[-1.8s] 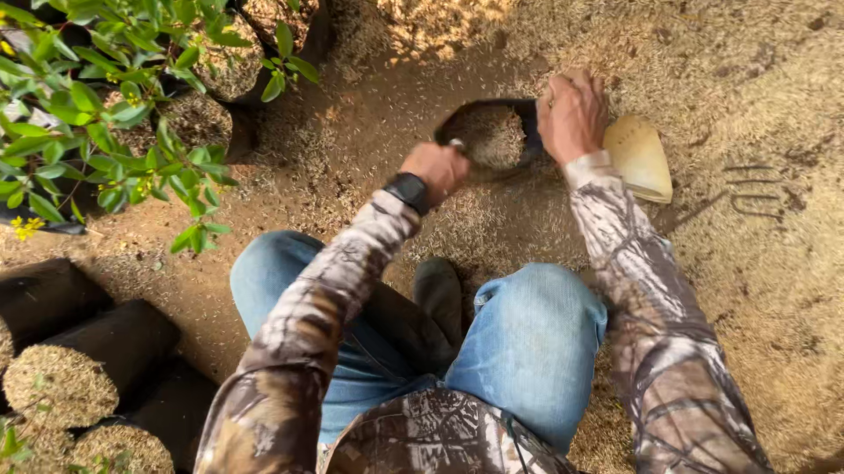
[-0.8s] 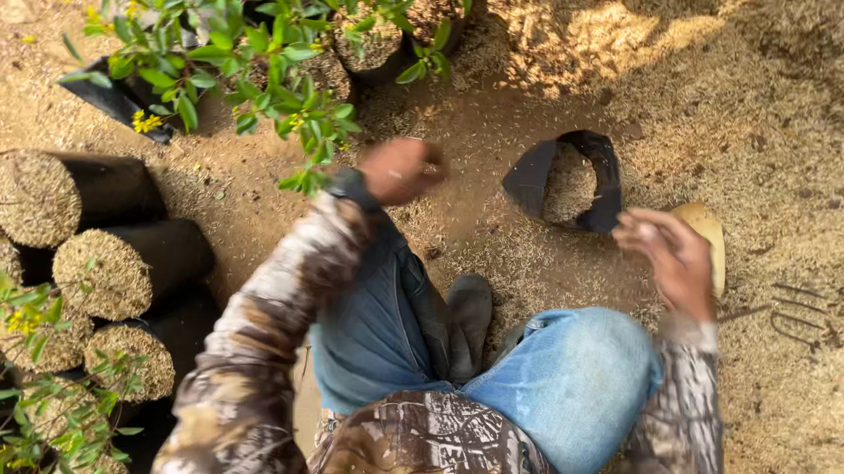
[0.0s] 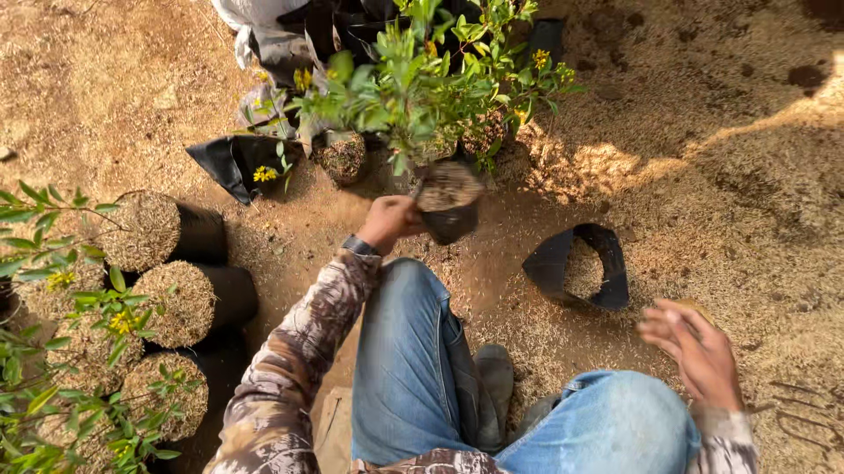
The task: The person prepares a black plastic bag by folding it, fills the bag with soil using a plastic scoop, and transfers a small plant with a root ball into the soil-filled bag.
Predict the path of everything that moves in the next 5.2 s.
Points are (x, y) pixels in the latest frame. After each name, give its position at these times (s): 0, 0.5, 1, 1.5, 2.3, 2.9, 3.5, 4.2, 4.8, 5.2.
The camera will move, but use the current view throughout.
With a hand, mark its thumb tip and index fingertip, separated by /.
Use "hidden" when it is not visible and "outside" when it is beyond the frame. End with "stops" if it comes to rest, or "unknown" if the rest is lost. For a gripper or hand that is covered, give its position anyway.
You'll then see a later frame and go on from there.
small yellow-flowered plant with root ball: (409, 116) (717, 205) (544, 152) (523, 194) (518, 204) (529, 220) (550, 227) (675, 155) (589, 219) (583, 257)
small dirty black nursery bag: (448, 204) (667, 277) (638, 239) (605, 221) (588, 213) (675, 197) hidden hidden hidden hidden
left hand: (412, 201)/(417, 210) (638, 248)/(628, 244) (649, 288)/(640, 198) (569, 214)/(584, 201) (524, 196)/(578, 189) (534, 215)/(554, 204) (537, 222)/(560, 214) (699, 262)/(713, 193) (572, 220)/(571, 214) (579, 235)/(581, 219)
right hand: (674, 319)/(661, 305) (716, 267)/(658, 243) (695, 259)/(682, 225) (614, 274)/(664, 192) (622, 215)/(636, 220) (740, 219)/(754, 214) (672, 200)/(688, 175) (784, 219)/(738, 200) (594, 259)/(625, 231) (591, 261)/(614, 237)

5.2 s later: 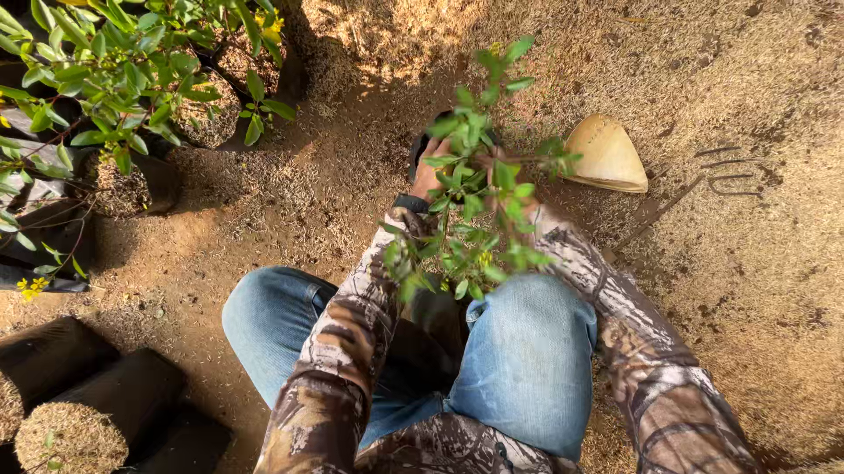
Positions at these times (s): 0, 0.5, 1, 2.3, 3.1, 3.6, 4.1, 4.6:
large black plastic grow bag: (451, 155) (451, 155) (462, 158) (468, 151) (481, 168) (481, 178) (498, 189) (498, 192)
small yellow-flowered plant with root ball: (472, 178) (468, 175) (455, 151) (464, 189) (464, 189) (464, 189) (464, 189) (495, 201)
cream plastic scoop: (604, 157) (604, 157) (604, 157) (616, 107) (497, 127) (618, 158) (579, 103) (593, 184)
left hand: (462, 153)/(457, 133) (442, 178)/(441, 160) (449, 183)/(448, 165) (455, 196)/(456, 177) (425, 129)/(439, 116) (430, 140)/(447, 111) (472, 202)/(494, 188) (478, 195)/(496, 174)
right hand: (476, 185)/(488, 146) (471, 178)/(482, 151) (563, 170)/(573, 163) (633, 123)/(633, 124) (551, 141)/(533, 77) (646, 174)/(671, 148) (601, 108)/(612, 99) (622, 213)/(617, 201)

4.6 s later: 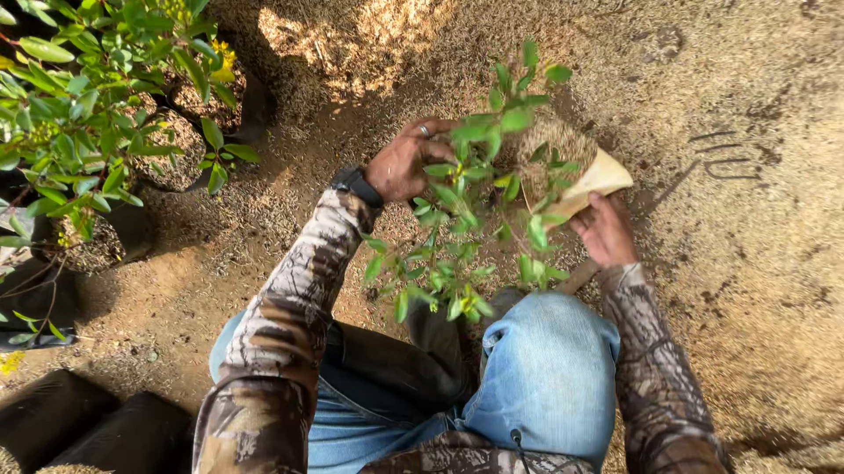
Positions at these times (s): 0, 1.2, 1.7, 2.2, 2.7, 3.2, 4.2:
large black plastic grow bag: (458, 187) (425, 168) (431, 161) (442, 165) (449, 161) (454, 153) (486, 150)
small yellow-flowered plant with root ball: (468, 198) (447, 159) (444, 153) (461, 173) (461, 173) (461, 173) (505, 146)
cream plastic scoop: (570, 171) (507, 180) (554, 136) (534, 125) (530, 61) (475, 93) (544, 127)
left hand: (443, 193)/(458, 170) (406, 220)/(404, 212) (425, 222)/(419, 208) (443, 238)/(432, 213) (404, 133)/(388, 125) (389, 109)/(413, 103) (446, 142)/(438, 120)
right hand: (594, 196)/(588, 185) (532, 163)/(530, 173) (576, 118)/(587, 111) (551, 148)/(558, 145) (541, 74)/(544, 61) (515, 121)/(520, 28) (467, 141)/(470, 131)

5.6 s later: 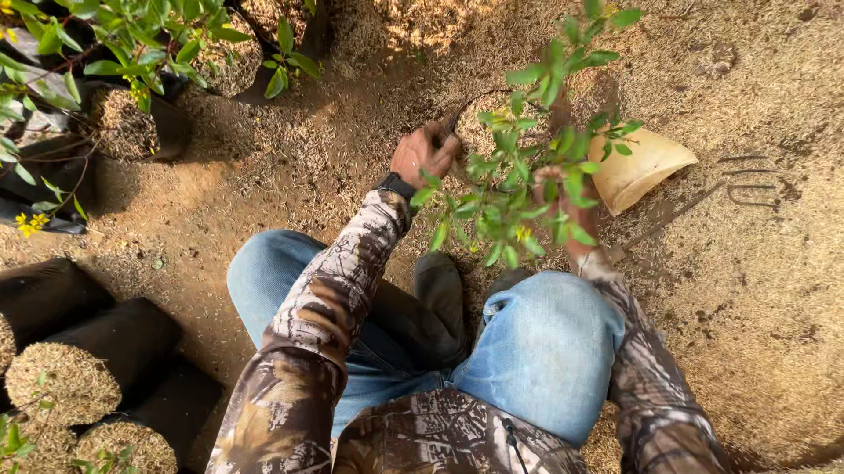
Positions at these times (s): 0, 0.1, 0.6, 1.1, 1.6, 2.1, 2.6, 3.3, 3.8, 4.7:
large black plastic grow bag: (498, 136) (495, 131) (502, 138) (473, 132) (481, 142) (485, 131) (476, 129) (483, 134) (474, 133) (485, 159)
small yellow-flowered plant with root ball: (527, 158) (536, 145) (546, 158) (506, 151) (515, 161) (499, 119) (509, 89) (525, 111) (512, 116) (524, 127)
left hand: (459, 134)/(448, 127) (460, 146)/(440, 156) (466, 156)/(453, 156) (465, 185)/(460, 180) (443, 164)/(455, 164) (462, 164)/(468, 148) (472, 179)/(487, 169) (462, 197)/(485, 166) (456, 196)/(460, 182) (442, 113)/(440, 89)
right hand: (537, 187)/(543, 178) (511, 207)/(515, 195) (479, 195)/(483, 183) (485, 195)/(487, 184) (528, 184)/(529, 177) (534, 166)/(534, 158) (515, 192)/(509, 182) (527, 177)/(527, 164) (519, 191)/(514, 175) (526, 160)/(525, 129)

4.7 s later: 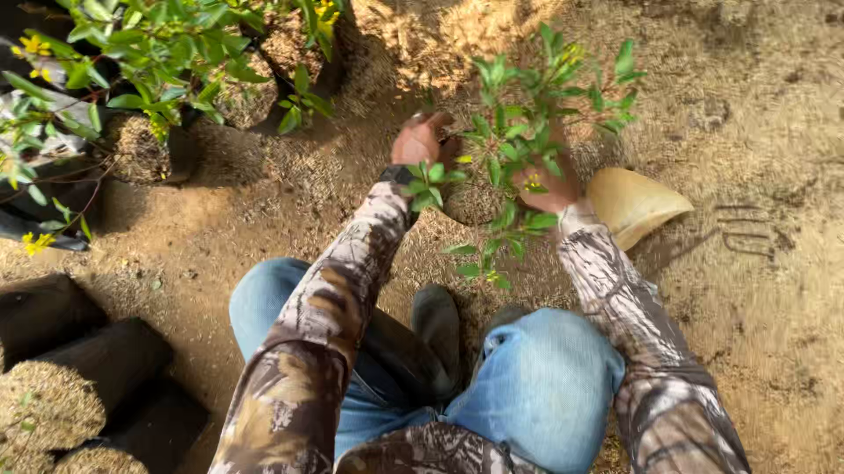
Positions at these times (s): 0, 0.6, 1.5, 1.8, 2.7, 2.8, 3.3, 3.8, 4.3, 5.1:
large black plastic grow bag: (480, 178) (499, 190) (500, 171) (499, 163) (489, 161) (483, 167) (488, 168) (494, 181) (447, 190) (444, 180)
small yellow-flowered plant with root ball: (517, 147) (534, 177) (525, 147) (528, 149) (505, 148) (489, 166) (495, 161) (488, 168) stops
cream plastic scoop: (634, 205) (634, 205) (634, 205) (634, 205) (634, 205) (634, 205) (634, 205) (680, 212) (684, 191) (591, 147)
left hand: (439, 133)/(437, 111) (472, 135)/(476, 129) (455, 167)/(444, 172) (453, 165)/(447, 165) (454, 178)/(447, 186) (452, 180)/(447, 188) (448, 166)/(421, 151) (453, 185)/(426, 159) (410, 187)/(386, 171) (435, 195)/(399, 150)
right hand: (519, 179)/(518, 150) (519, 169)/(529, 140) (551, 174)/(567, 148) (559, 172)/(574, 146) (456, 227)/(453, 201) (495, 230)/(462, 200) (618, 219)/(632, 210) (698, 215)/(661, 228) (667, 206)/(707, 208) (594, 161)/(600, 170)

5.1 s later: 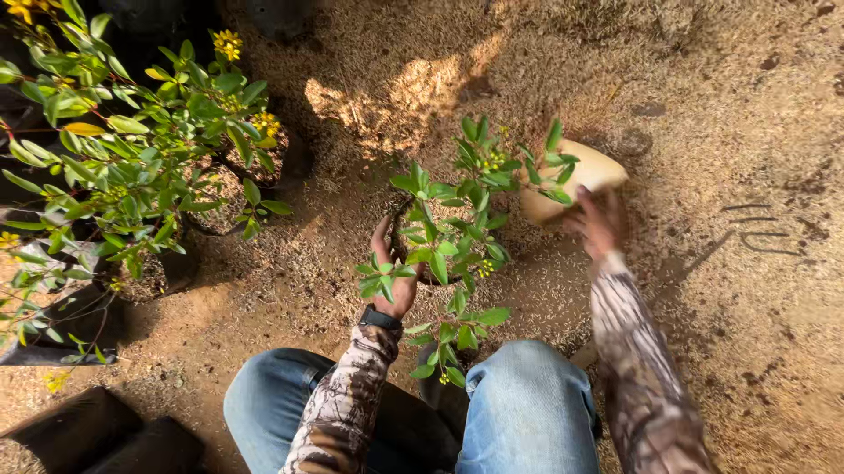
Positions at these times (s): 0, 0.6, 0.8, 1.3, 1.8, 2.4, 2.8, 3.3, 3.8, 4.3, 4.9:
large black plastic grow bag: (433, 237) (446, 232) (446, 232) (446, 232) (446, 232) (446, 232) (459, 229) (458, 222) (465, 217) (458, 226) (448, 218)
small yellow-flowered plant with root ball: (456, 234) (456, 234) (468, 209) (457, 188) (452, 230) (483, 213) (483, 213) (483, 213) (483, 213) (483, 213) (472, 208)
cream plastic scoop: (572, 179) (550, 178) (582, 247) (504, 251) (447, 227) (563, 217) (559, 237) stops
left hand: (425, 255)/(385, 215) (460, 258)/(431, 208) (463, 229)/(451, 185) (445, 208)/(451, 198) (460, 271)/(450, 240) (446, 243)/(434, 199) (435, 242)/(433, 220) (433, 240)/(423, 212) (438, 226)/(430, 200) (437, 222)/(433, 193) (420, 225)/(388, 206)
right hand: (580, 189)/(589, 195) (574, 183)/(561, 192) (625, 245)/(615, 241) (541, 231)/(572, 200) (504, 207)/(473, 144) (592, 208)/(601, 195) (482, 249)/(483, 221) (510, 199)/(509, 192) (495, 189)/(489, 161) (484, 214)/(472, 185) (490, 219)/(494, 197)

